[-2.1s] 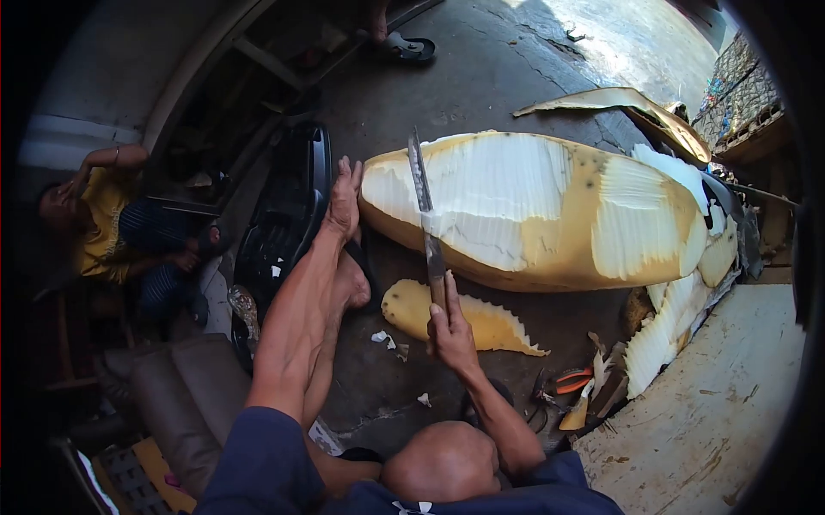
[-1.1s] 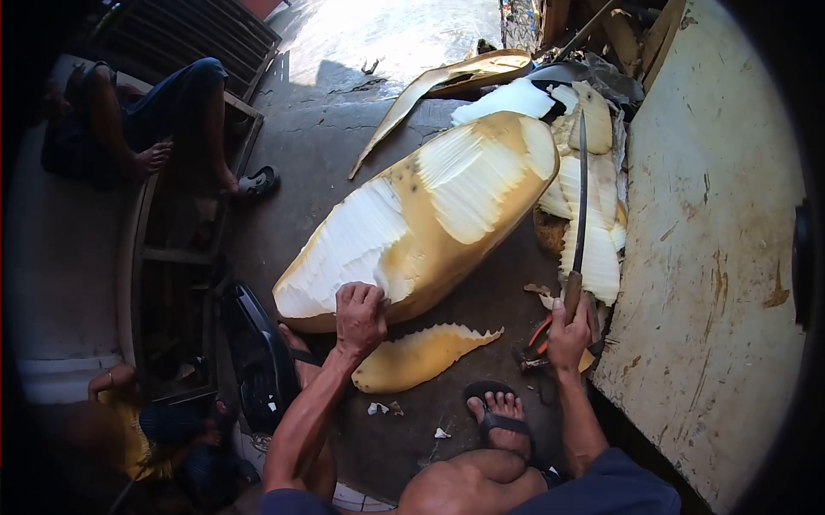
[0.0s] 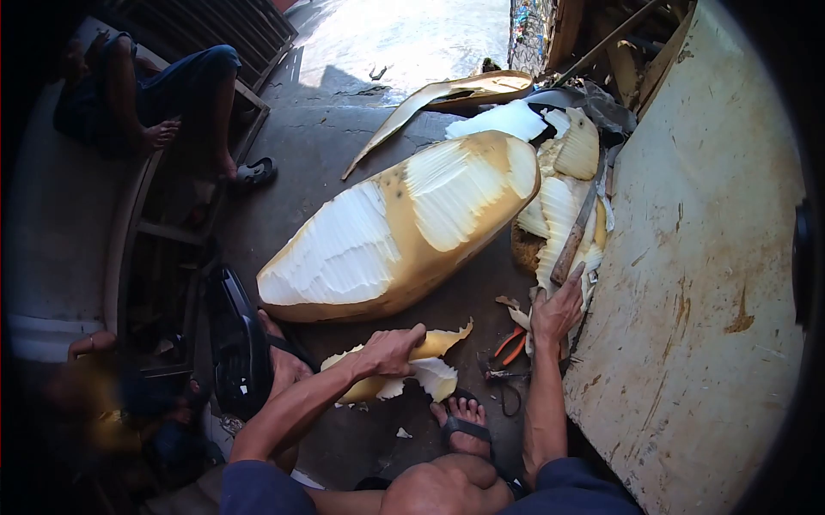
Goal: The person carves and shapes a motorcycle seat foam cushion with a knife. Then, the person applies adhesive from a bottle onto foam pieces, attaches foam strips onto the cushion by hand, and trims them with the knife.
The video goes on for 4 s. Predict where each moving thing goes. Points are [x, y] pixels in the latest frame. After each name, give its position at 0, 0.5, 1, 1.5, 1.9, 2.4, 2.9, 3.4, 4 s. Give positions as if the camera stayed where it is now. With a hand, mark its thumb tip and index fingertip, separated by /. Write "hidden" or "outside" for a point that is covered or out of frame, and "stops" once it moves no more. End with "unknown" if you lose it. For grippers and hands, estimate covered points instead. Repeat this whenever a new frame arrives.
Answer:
motorcycle seat foam cushion: [397, 229] [397, 229] [397, 229] [397, 229] [381, 244] [369, 246] [369, 246] [359, 257] [351, 261]
long knife with wooden handle: [579, 225] [580, 236] [581, 246] [581, 246] [581, 246] [581, 246] [581, 246] [580, 240] [574, 254]
tapered yellow foam slice: [393, 362] [580, 159] [582, 170] stops
ribbed yellow and white foam slice: hidden [578, 281] [377, 313] [393, 243] [393, 241] [358, 384] [410, 368] [429, 363] [429, 363]
left hand: [415, 369]/[415, 342] [484, 252]/[476, 212] [358, 300]/[361, 277] [372, 265]/[382, 236] [319, 304]/[319, 285] [289, 302]/[304, 300] [299, 316]/[294, 317] [276, 307]/[270, 305] [265, 314]/[286, 305]
right hand: [545, 289]/[584, 265] [583, 309]/[605, 292] [424, 360]/[431, 325] [458, 283]/[464, 265] [446, 258]/[463, 256] [392, 401]/[384, 388] [450, 357]/[451, 340] [548, 256]/[576, 231] [546, 291]/[555, 286]

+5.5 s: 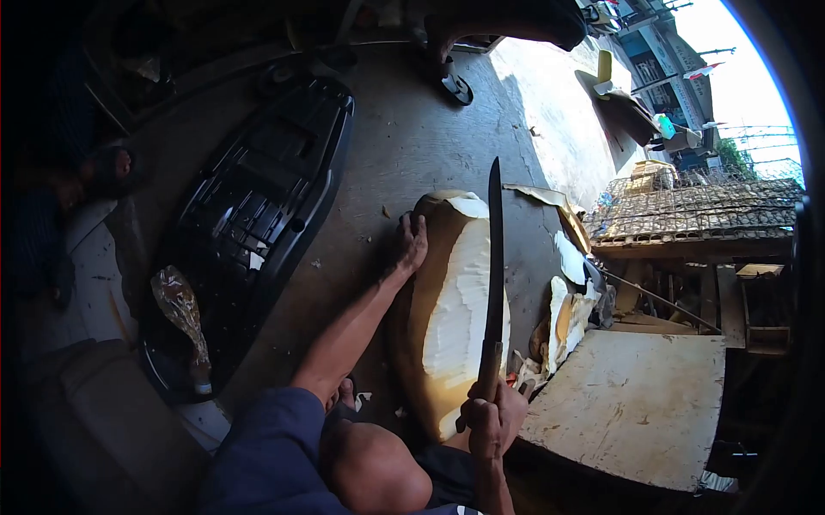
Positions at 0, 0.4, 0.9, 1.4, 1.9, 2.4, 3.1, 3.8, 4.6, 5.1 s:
motorcycle seat foam cushion: [454, 309] [447, 309] [450, 305] [454, 305] [454, 305] [454, 305] [454, 305] [454, 305] [500, 296] [530, 299]
long knife with wooden handle: [495, 283] [481, 238] [462, 261] [450, 225] [448, 258] [438, 289] [431, 327] [458, 383] [590, 452] [574, 387]
thin yellow foam strip: hidden hidden hidden hidden [419, 209] [400, 239] [385, 252] [452, 131] [496, 194] [496, 194]
left hand: [420, 217]/[408, 211] [410, 242]/[403, 232] [404, 231]/[401, 233] [418, 206]/[423, 191] [429, 203]/[434, 199] [420, 198]/[421, 195] [409, 196]/[410, 189] [502, 155]/[496, 148] [448, 199]/[425, 179] [492, 379]/[465, 354]
right hand: [480, 401]/[479, 378] [502, 319]/[508, 289] [470, 347]/[480, 312] [455, 302]/[469, 262] [450, 339]/[464, 301] [446, 359]/[452, 324] [436, 396]/[447, 361] [478, 477]/[487, 451] outside/[549, 503] [517, 475]/[545, 456]

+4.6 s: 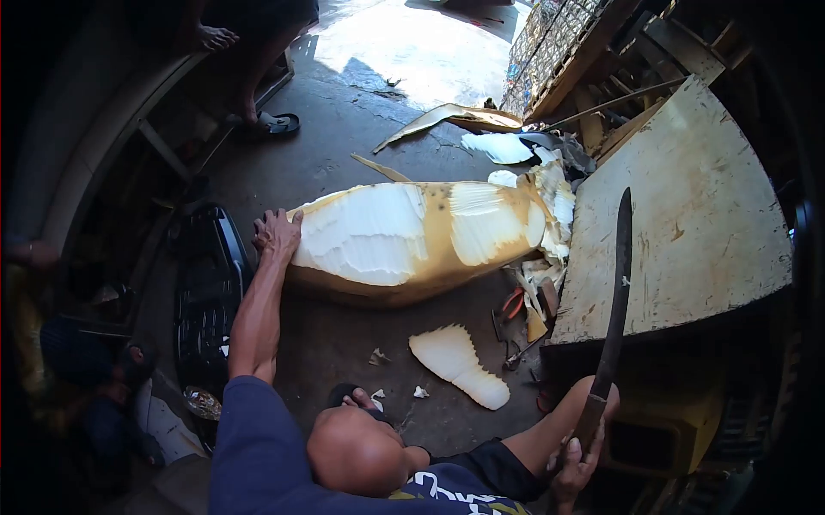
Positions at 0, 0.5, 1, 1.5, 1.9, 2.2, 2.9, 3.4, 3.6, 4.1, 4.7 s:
motorcycle seat foam cushion: [415, 239] [429, 221] [426, 218] [426, 218] [426, 218] [426, 218] [426, 218] [426, 218] [426, 218] [426, 218] [434, 220]
long knife with wooden handle: [616, 322] [511, 270] [396, 264] [391, 253] [398, 275] [410, 294] [418, 317] [422, 327] [421, 328] [419, 333] [418, 336]
long white foam strip: hidden hidden hidden hidden [393, 274] [393, 277] [391, 285] [383, 280] [381, 278] [390, 286] [366, 262]
left hand: [301, 213]/[283, 214] [455, 315]/[421, 309] [394, 293]/[390, 295] [397, 286]/[394, 288] [377, 248]/[376, 232] [372, 247]/[376, 241] [360, 246]/[362, 244] [346, 245]/[347, 244] [343, 246]/[344, 245] [381, 258]/[385, 244] [407, 273]/[419, 271]
right hand: [582, 440]/[604, 411] [515, 403]/[541, 363] [425, 335]/[427, 305] [418, 317]/[418, 284] [433, 333]/[429, 301] [440, 357]/[437, 323] [444, 374]/[442, 341] [446, 391]/[444, 357] [444, 396]/[442, 362] [442, 403]/[442, 368] [436, 394]/[435, 360]

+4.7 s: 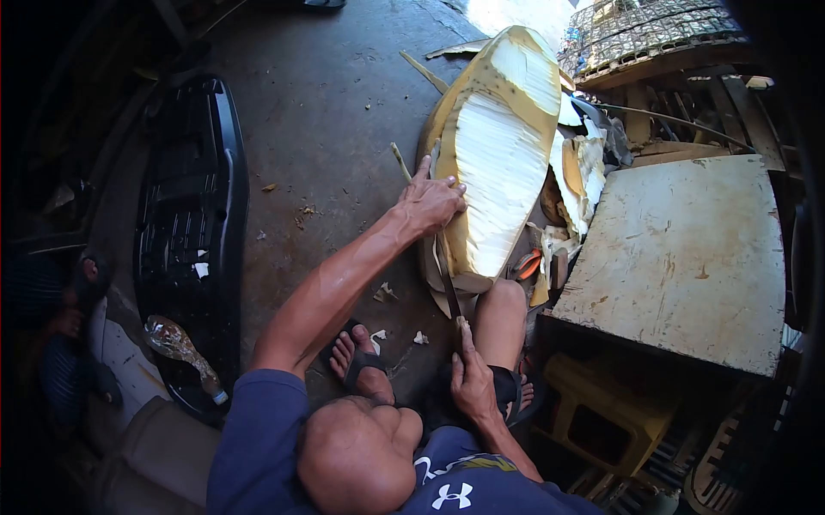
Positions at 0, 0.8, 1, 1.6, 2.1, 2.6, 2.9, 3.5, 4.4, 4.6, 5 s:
long knife with wooden handle: [450, 286] [442, 293] [439, 289] [433, 313] [547, 294] [677, 375] [686, 411] [652, 308] [593, 158] [577, 134] [584, 136]
ribbed yellow and white foam slice: hidden hidden hidden [454, 309] [454, 309] [485, 328] [527, 336] hidden hidden hidden [537, 81]
long white foam strip: [410, 180] [410, 180] [410, 180] [410, 180] [392, 248] [443, 328] stops
left hand: [450, 208]/[461, 208] [453, 196]/[456, 207] [457, 196]/[456, 207] [444, 192]/[452, 201] [405, 274]/[401, 232] [462, 328]/[468, 307] [537, 329]/[526, 321] [503, 223]/[501, 193] [482, 103]/[451, 96] [484, 133]/[469, 99] [466, 127]/[444, 102]
right hand: [457, 355]/[467, 319] [445, 357]/[456, 324] [442, 348]/[451, 312] [428, 361]/[441, 328] [500, 382]/[524, 360] [602, 428]/[622, 417] [601, 459]/[621, 452] [589, 376]/[600, 369] [533, 224]/[533, 212] [525, 227]/[528, 214] [529, 214]/[535, 199]

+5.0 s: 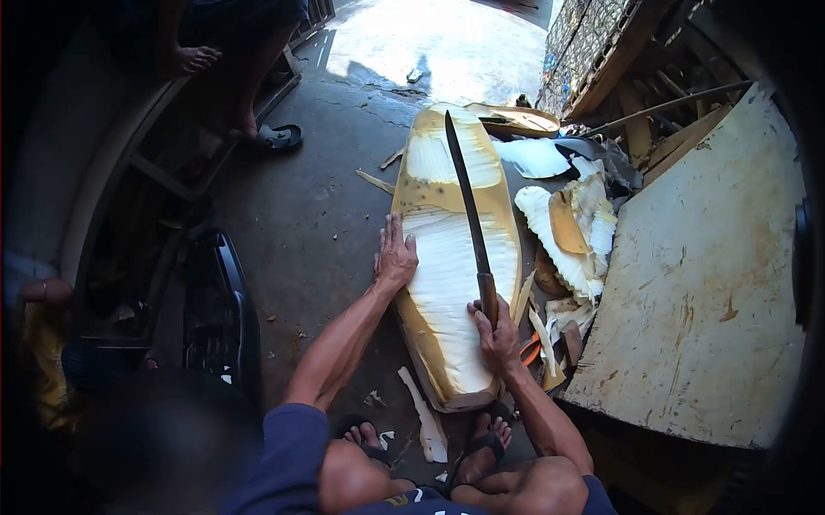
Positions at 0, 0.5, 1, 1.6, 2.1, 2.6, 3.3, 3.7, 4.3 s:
motorcycle seat foam cushion: [456, 251] [423, 241] [384, 271] [388, 279] stops
long knife with wooden handle: [473, 225] [456, 248] [540, 265] [562, 316] stops
long white foam strip: [425, 417] [425, 417] [425, 417] [427, 420] [520, 367] [520, 367] [453, 414] [460, 411] [449, 412]
left hand: [414, 236]/[391, 215] [369, 219]/[369, 230] [351, 328]/[344, 303] [379, 384]/[394, 357] [365, 382]/[399, 362] unknown
right hand: [482, 312]/[489, 293] [470, 360]/[486, 328] [525, 340]/[544, 321] [423, 416]/[432, 386] [546, 347]/[556, 334] [542, 319]/[550, 313] [452, 417]/[455, 400] [532, 320]/[544, 305] [629, 353]/[610, 340]

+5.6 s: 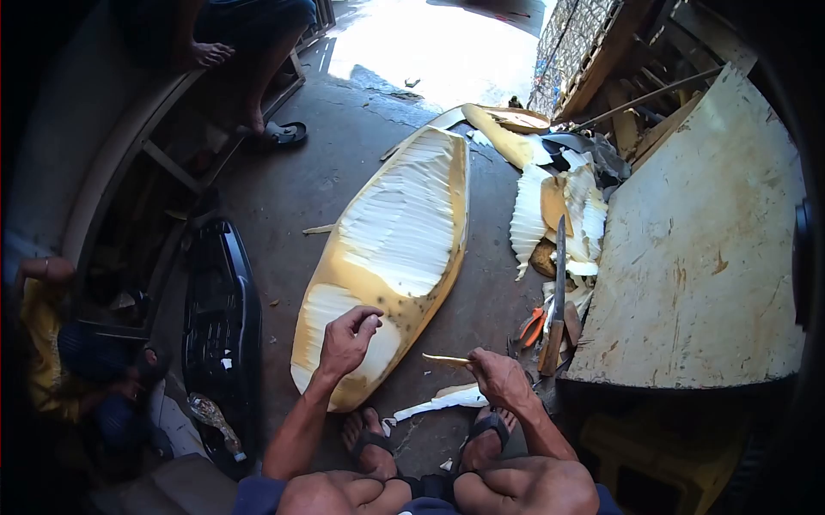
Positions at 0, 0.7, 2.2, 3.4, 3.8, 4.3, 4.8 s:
small yellow foam scrap: [447, 359] [422, 355] [367, 349] [466, 246] [463, 239] [470, 237] [470, 243]
plastic bottle of amber adhesive: [215, 422] [207, 414] [283, 329] [329, 345] stops
left hand: [375, 317]/[380, 313] [210, 399]/[201, 404] [221, 301]/[262, 300] [304, 319]/[328, 326] stops
right hand: [470, 366]/[472, 361] [442, 366]/[442, 357] [375, 354]/[363, 344] [471, 248]/[468, 244] [465, 244]/[460, 240] [474, 238]/[471, 231] [473, 244]/[473, 236]

